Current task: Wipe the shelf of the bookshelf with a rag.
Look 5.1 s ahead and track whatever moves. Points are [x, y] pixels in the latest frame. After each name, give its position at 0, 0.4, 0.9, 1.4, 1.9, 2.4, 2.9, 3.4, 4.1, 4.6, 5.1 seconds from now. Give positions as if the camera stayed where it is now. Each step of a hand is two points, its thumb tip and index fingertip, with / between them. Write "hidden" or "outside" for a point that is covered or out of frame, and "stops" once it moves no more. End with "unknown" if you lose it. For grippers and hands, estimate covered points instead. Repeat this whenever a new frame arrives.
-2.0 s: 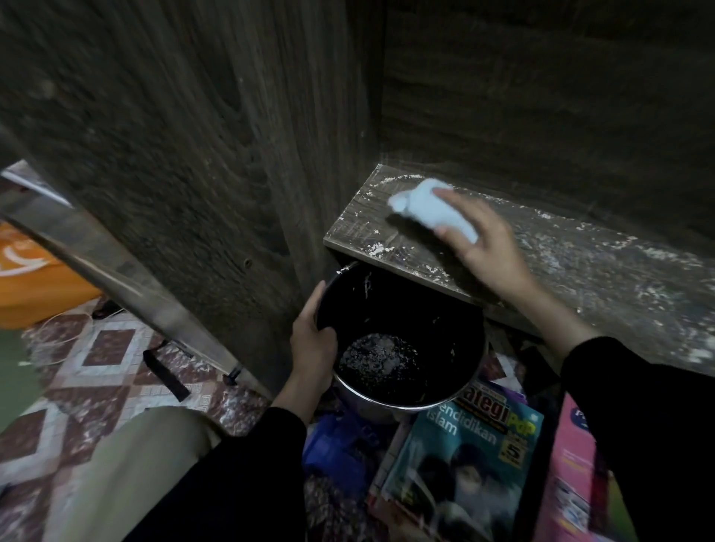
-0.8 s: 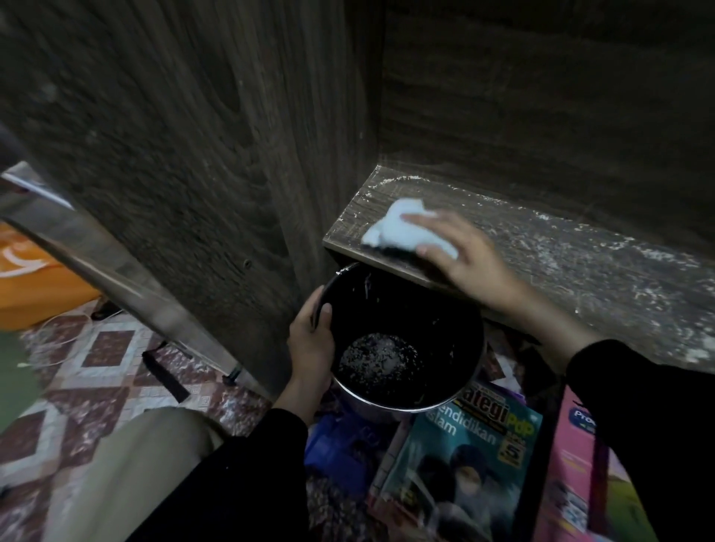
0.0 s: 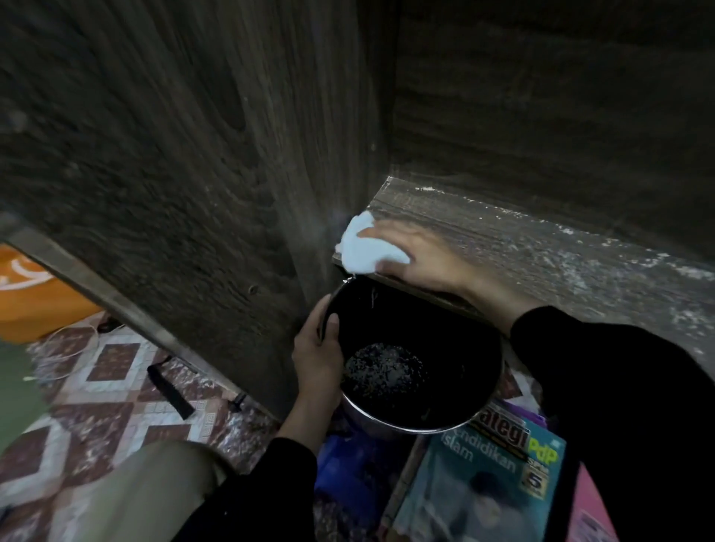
light blue rag: [366, 245] [451, 258] [428, 276] [539, 270] outside outside outside [606, 282] [412, 336] outside outside
metal pot with black interior: [411, 355] [410, 354] [417, 359] [432, 379] [417, 379] [428, 382] [429, 383] [436, 380] [444, 380] [431, 379] [422, 380]
left hand: [331, 316]/[327, 296] [330, 316]/[328, 294] [346, 320]/[344, 300] [354, 329]/[356, 309] [360, 329]/[363, 305] [372, 331]/[374, 306] [374, 332]/[375, 306] [370, 331]/[370, 307] [369, 331]/[371, 308] [363, 327]/[366, 303] [366, 326]/[369, 299]
right hand: [374, 262]/[358, 229] [464, 270]/[455, 235] [439, 308]/[431, 271] [545, 277]/[544, 240] outside outside outside [587, 298]/[600, 266] [429, 362]/[404, 333] outside outside

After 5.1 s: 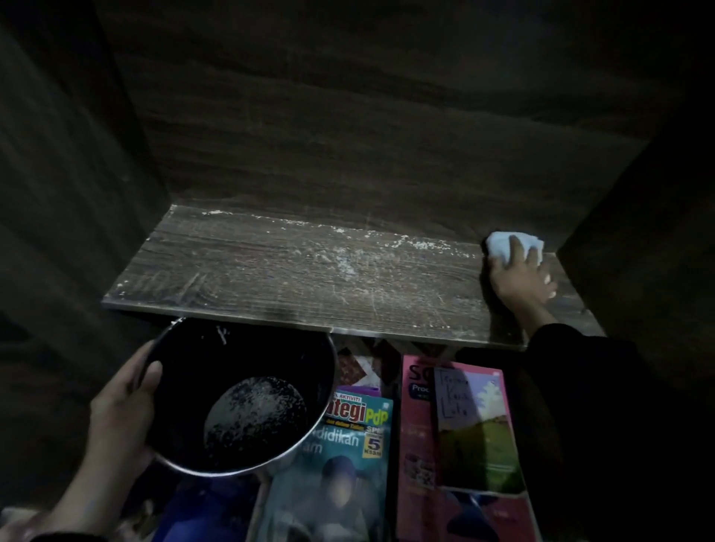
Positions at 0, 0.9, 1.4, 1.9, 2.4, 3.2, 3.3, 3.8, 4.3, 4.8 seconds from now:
light blue rag: [514, 248] [345, 234] [278, 264] [262, 289] [291, 226] [190, 324] [211, 260] [196, 214] [175, 245] [161, 232]
metal pot with black interior: [238, 397] [244, 394] [250, 390] [247, 388] [240, 389] [236, 384] [233, 386] [229, 384] [233, 383] [217, 380]
left hand: [161, 363]/[161, 335] [160, 364]/[156, 338] [161, 365]/[161, 340] [158, 368]/[163, 338] [146, 369]/[145, 343] [139, 367]/[138, 342] [136, 368]/[136, 344] [133, 367]/[126, 342] [134, 367]/[127, 341] [119, 372]/[107, 346]
right hand: [499, 255]/[518, 239] [325, 241]/[336, 220] [281, 285]/[267, 257] [270, 296]/[255, 263] [293, 233]/[294, 214] [203, 326]/[166, 307] [222, 265]/[200, 231] [204, 221]/[199, 195] [181, 240]/[150, 228] [166, 237]/[156, 207]

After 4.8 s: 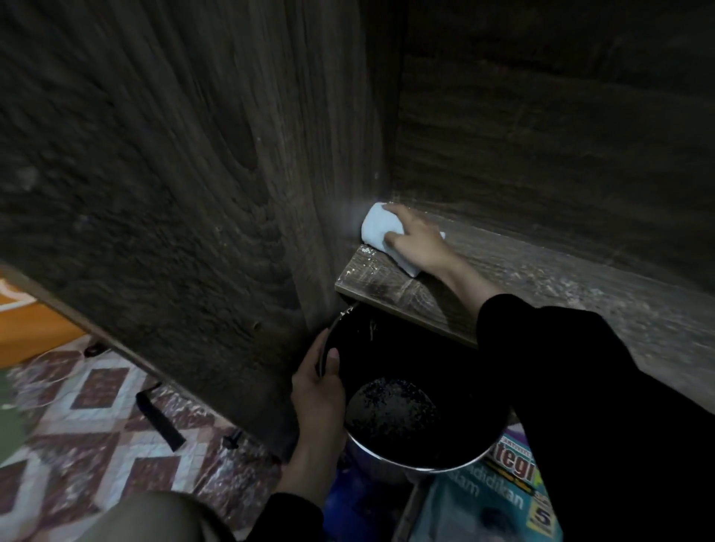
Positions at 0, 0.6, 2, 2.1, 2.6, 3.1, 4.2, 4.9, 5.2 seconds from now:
light blue rag: [383, 229] [395, 331] [688, 347] [625, 332] [484, 338] outside [507, 357] outside outside
metal pot with black interior: [413, 389] [406, 381] [440, 413] [452, 420] [464, 426] [443, 415] [461, 423] [465, 429] [466, 430]
left hand: [332, 351]/[329, 325] [321, 346]/[317, 324] [366, 359]/[366, 332] [375, 361]/[382, 333] [397, 366]/[404, 339] [385, 356]/[386, 330] [397, 366]/[398, 339] [404, 365]/[408, 338] [402, 365]/[409, 341]
right hand: [388, 235]/[383, 204] [416, 315]/[374, 322] [663, 366]/[693, 336] [606, 347]/[633, 317] [507, 366]/[499, 318] outside [523, 380]/[514, 327] outside outside

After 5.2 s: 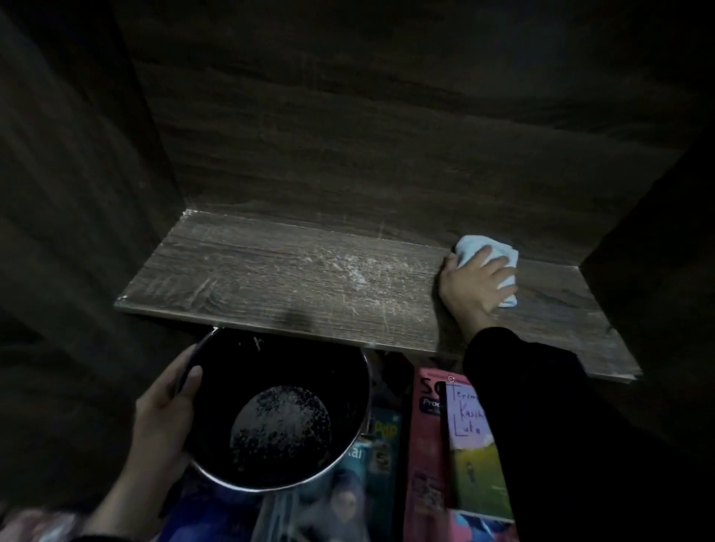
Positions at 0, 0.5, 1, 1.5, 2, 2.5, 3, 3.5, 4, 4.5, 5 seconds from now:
light blue rag: [488, 260] [352, 240] [187, 223] [187, 208] [175, 252] [166, 248] [157, 319] [133, 296] [219, 240] [250, 224] [158, 312]
metal pot with black interior: [276, 409] [250, 401] [239, 399] [240, 395] [230, 389] [207, 382] [209, 378] [205, 378] stops
left hand: [203, 368]/[206, 343] [162, 374]/[157, 346] [151, 377]/[144, 350] [145, 380]/[137, 354] [127, 378]/[119, 355] [100, 389]/[91, 367] [99, 388]/[89, 370] [98, 387]/[87, 369] [95, 387]/[86, 367] [96, 387]/[87, 368] [103, 385]/[94, 365]
right hand: [454, 257]/[489, 252] [321, 245]/[355, 230] [192, 238]/[183, 208] [204, 216]/[177, 192] [194, 253]/[157, 241] [175, 257]/[151, 232] [194, 300]/[120, 319] [153, 307]/[117, 282] [230, 255]/[214, 228] [254, 236]/[258, 208] [168, 316]/[162, 287]

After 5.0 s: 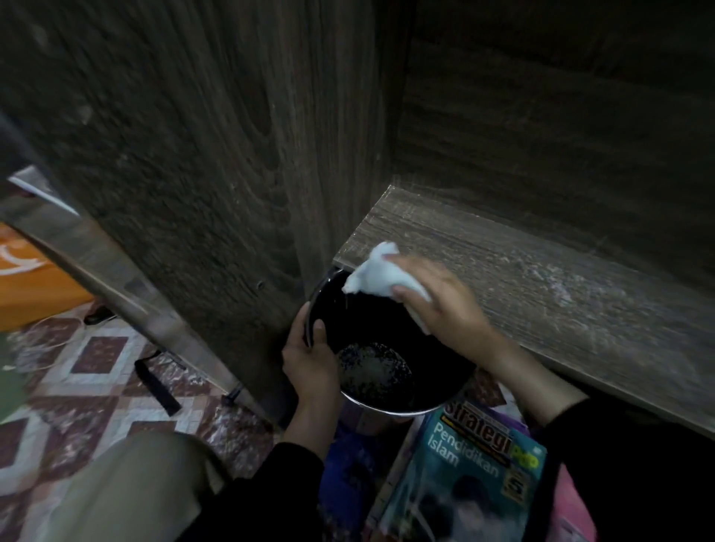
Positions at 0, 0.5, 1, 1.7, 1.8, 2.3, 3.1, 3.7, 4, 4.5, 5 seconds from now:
light blue rag: [382, 277] [602, 285] [526, 313] outside [683, 352] [489, 327] [661, 290] [447, 239] [410, 295] [394, 190] [368, 221]
metal pot with black interior: [390, 348] [409, 363] [446, 393] [470, 411] [472, 412] [485, 413] [431, 381] [413, 371] [409, 366] [401, 359] [388, 346]
left hand: [317, 324]/[311, 305] [338, 355]/[334, 306] [382, 367]/[384, 315] [417, 370]/[420, 323] [419, 371]/[424, 323] [423, 375]/[429, 325] [372, 347]/[371, 308] [351, 345]/[346, 310] [345, 345]/[341, 310] [329, 337]/[324, 306] [320, 330]/[306, 296]
right hand: [393, 284]/[386, 255] [577, 290]/[596, 273] [538, 335]/[528, 303] [690, 372]/outside [632, 352]/[668, 323] [492, 366]/[469, 315] [605, 279]/[647, 268] [418, 260]/[423, 232] [418, 316]/[394, 297] [396, 202]/[402, 172] [369, 236]/[370, 207]

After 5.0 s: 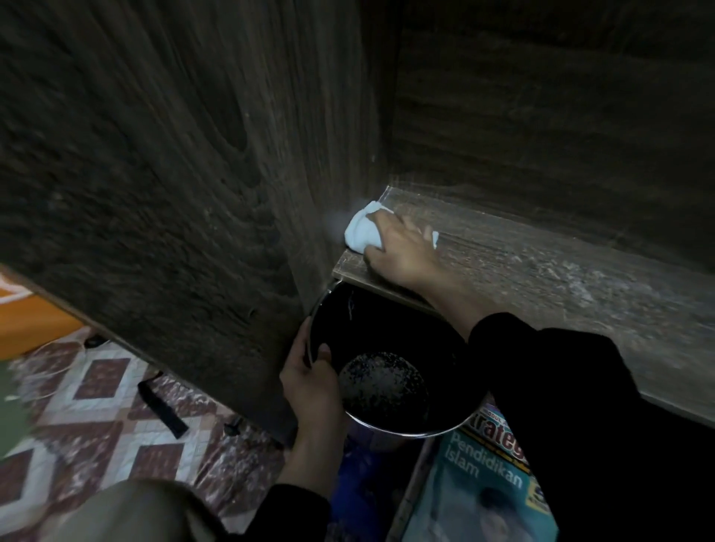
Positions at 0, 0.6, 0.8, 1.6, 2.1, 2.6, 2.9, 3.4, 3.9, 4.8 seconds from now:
light blue rag: [368, 228] [389, 234] [355, 285] [475, 276] [468, 284] [501, 286] [587, 272] [572, 295] [569, 294] [621, 355]
metal pot with black interior: [398, 361] [400, 360] [400, 362] [403, 365] [433, 390] [420, 384] [404, 368] [405, 352] [406, 355] [405, 364]
left hand: [324, 348]/[306, 313] [326, 357]/[314, 316] [326, 353]/[314, 316] [327, 362]/[324, 317] [364, 368]/[368, 325] [347, 372]/[323, 329] [341, 356]/[331, 328] [351, 350]/[339, 334] [359, 354]/[341, 333] [559, 363]/[539, 308]
right hand: [369, 243]/[368, 213] [395, 245]/[386, 216] [382, 295]/[335, 280] [504, 287]/[480, 247] [455, 307]/[452, 279] [501, 296]/[507, 256] [593, 294]/[600, 256] [559, 319]/[563, 289] [559, 317]/[565, 288] [634, 381]/[619, 330]

